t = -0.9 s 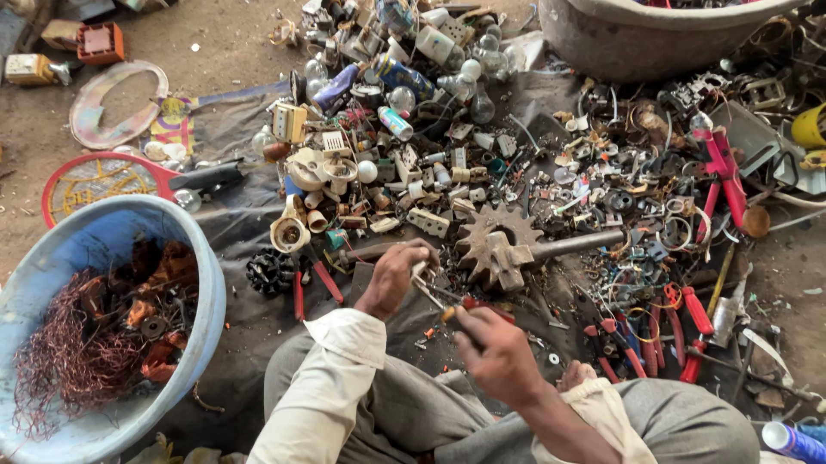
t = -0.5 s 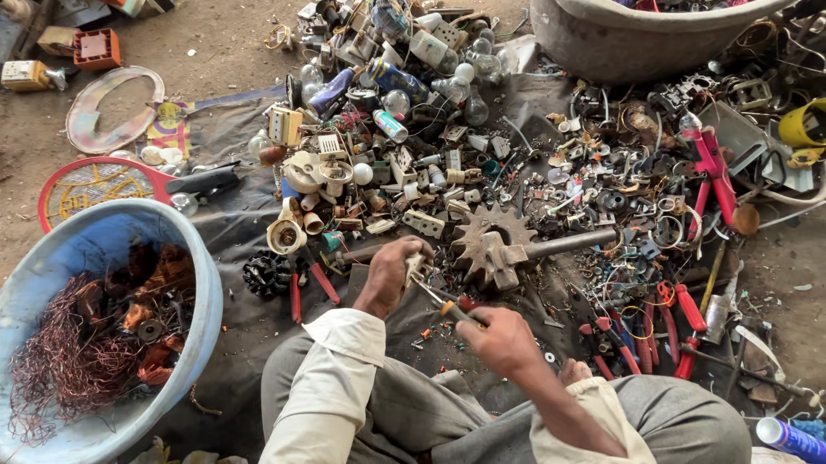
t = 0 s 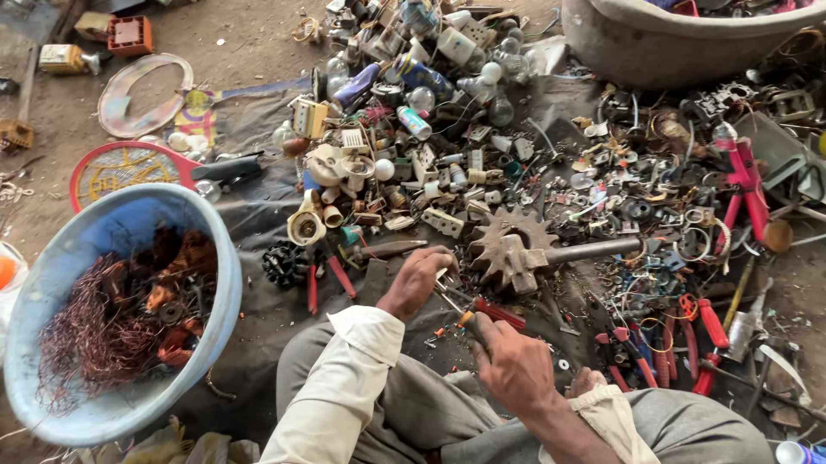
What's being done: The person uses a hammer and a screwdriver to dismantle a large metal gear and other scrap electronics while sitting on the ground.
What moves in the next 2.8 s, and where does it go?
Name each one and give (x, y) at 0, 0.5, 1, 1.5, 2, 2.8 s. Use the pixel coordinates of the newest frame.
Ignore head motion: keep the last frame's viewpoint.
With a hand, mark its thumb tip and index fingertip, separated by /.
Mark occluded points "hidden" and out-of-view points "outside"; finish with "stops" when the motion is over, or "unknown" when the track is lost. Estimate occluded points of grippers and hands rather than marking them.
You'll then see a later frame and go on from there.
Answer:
small white electrical switch part: (441, 275) (437, 271) (438, 269) (436, 272) (427, 263) (430, 270)
left hand: (444, 259)/(453, 273) (441, 254)/(453, 268) (441, 249)/(454, 265) (436, 248)/(450, 261) (423, 234)/(436, 240) (430, 244)/(447, 254)
right hand: (471, 343)/(478, 313) (474, 337)/(480, 319) (480, 325)/(495, 315) (487, 325)/(500, 303) (487, 327)/(500, 317) (469, 327)/(462, 329)

